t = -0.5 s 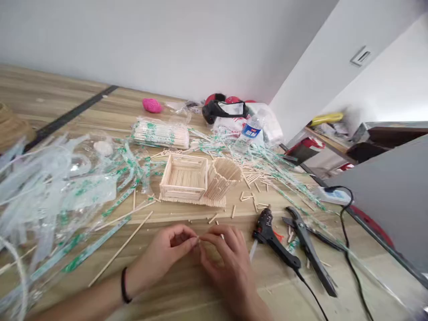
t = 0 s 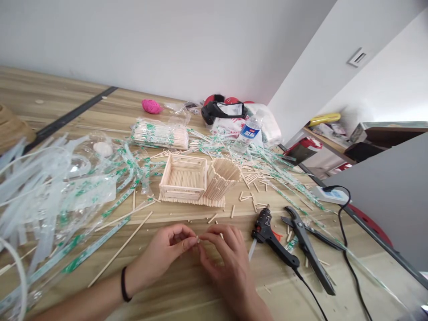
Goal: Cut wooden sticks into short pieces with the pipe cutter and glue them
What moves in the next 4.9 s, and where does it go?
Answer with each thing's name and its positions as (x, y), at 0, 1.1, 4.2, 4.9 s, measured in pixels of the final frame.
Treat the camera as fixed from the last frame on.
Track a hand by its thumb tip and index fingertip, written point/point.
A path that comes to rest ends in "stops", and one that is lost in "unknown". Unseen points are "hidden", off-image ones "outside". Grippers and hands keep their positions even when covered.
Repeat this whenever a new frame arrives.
small cluster of glued stick bits: (199, 239) (196, 237) (195, 233) (186, 219)
left hand: (199, 238)/(196, 243) (198, 236)/(195, 240) (196, 231)/(193, 236) (187, 219)/(186, 225)
right hand: (205, 242)/(200, 238) (275, 243)/(272, 224) unknown

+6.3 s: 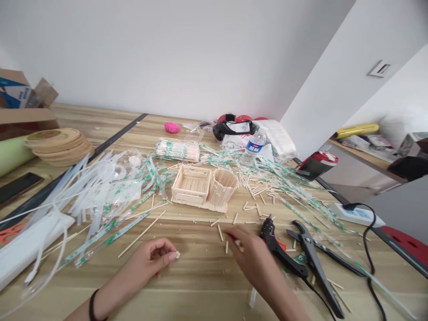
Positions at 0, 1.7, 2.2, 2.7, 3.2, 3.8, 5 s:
black hot glue gun: (276, 245) (332, 219) (335, 216) (263, 222) (260, 224) stops
small cluster of glued stick bits: (177, 255) hidden hidden hidden (191, 251) (190, 245) (190, 242)
right hand: (228, 233)/(220, 234) (348, 249)/(341, 226) (352, 241)/(346, 218) (276, 231)/(270, 221) (232, 216)/(225, 215) (211, 231)/(207, 233) (195, 243)/(190, 245)

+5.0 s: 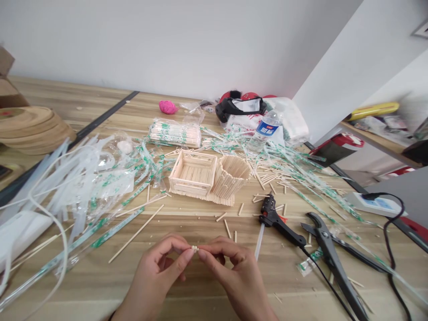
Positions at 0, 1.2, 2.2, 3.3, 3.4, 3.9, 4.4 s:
black hot glue gun: (277, 222) (277, 222) (277, 222) (277, 222) (277, 222) (276, 219) (288, 217)
small cluster of glued stick bits: (195, 249) (193, 247) (148, 211) (182, 233) (181, 232) (186, 238) (192, 250)
left hand: (194, 249)/(193, 259) (194, 246)/(193, 252) (149, 213)/(150, 212) (180, 233)/(182, 235) (179, 231)/(181, 234) (186, 237)/(185, 243) (192, 247)/(189, 253)
right hand: (200, 250)/(195, 252) (206, 244)/(201, 242) (244, 228)/(235, 220) (210, 222)/(197, 218) (230, 225)/(217, 218) (282, 236)/(282, 219) (287, 226)/(286, 222)

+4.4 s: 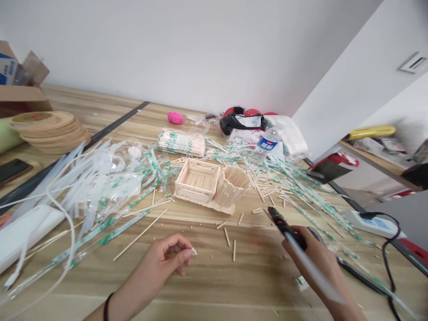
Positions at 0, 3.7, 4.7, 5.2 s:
black hot glue gun: (286, 229) hidden (238, 241) (277, 259)
small cluster of glued stick bits: (194, 252) (172, 233) (176, 222) (186, 229)
left hand: (195, 249)/(191, 255) (182, 230)/(180, 236) (178, 222)/(178, 227) (184, 229)/(183, 235)

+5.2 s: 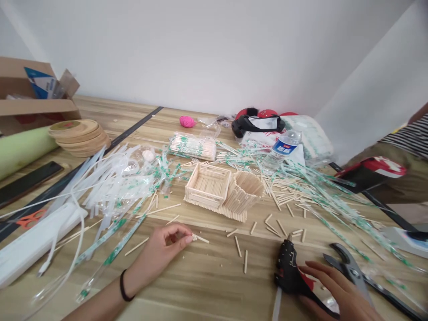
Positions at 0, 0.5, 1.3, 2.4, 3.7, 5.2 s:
dark metal pipe cutter: (354, 272) (354, 272) (354, 272) (354, 272) (354, 272) (365, 296)
small cluster of glued stick bits: (194, 238) (200, 251) (188, 237) (205, 228) stops
short wooden stick: (202, 239) (210, 257) (213, 258) (210, 262) (187, 249) (205, 252)
left hand: (193, 235)/(192, 241) (200, 248)/(199, 254) (186, 235)/(183, 241) (175, 230)/(184, 225) (147, 205)/(145, 190) (198, 249)/(197, 242)
right hand: (301, 285)/(296, 263) (213, 256)/(204, 249) (224, 255)/(212, 251) (223, 256)/(212, 255) (200, 242)/(191, 243) (356, 300)/(381, 282)

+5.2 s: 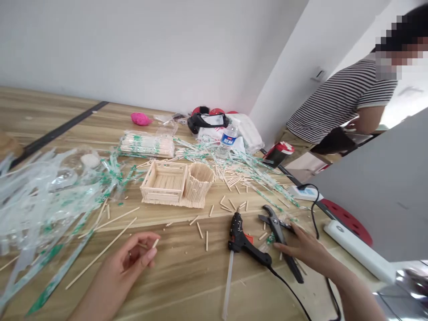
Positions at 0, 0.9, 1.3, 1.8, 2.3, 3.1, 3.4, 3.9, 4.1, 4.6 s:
dark metal pipe cutter: (280, 235) (203, 270) (191, 272) (186, 273) (184, 271) (183, 265) stops
short wooden stick: (155, 243) (162, 252) (159, 254) (158, 257) (156, 254) stops
left hand: (158, 247)/(159, 241) (164, 252)/(164, 259) (164, 253)/(163, 265) (166, 257)/(161, 267) (165, 255)/(159, 265) (165, 255)/(163, 263) (164, 254)/(162, 264) (164, 250)/(161, 260) stops
right hand: (277, 241)/(289, 224) (218, 297)/(207, 280) (205, 302)/(195, 281) (200, 300)/(190, 284) (199, 295)/(191, 286) (201, 284)/(197, 289) (193, 276)/(194, 289) (196, 282)/(194, 282) stops

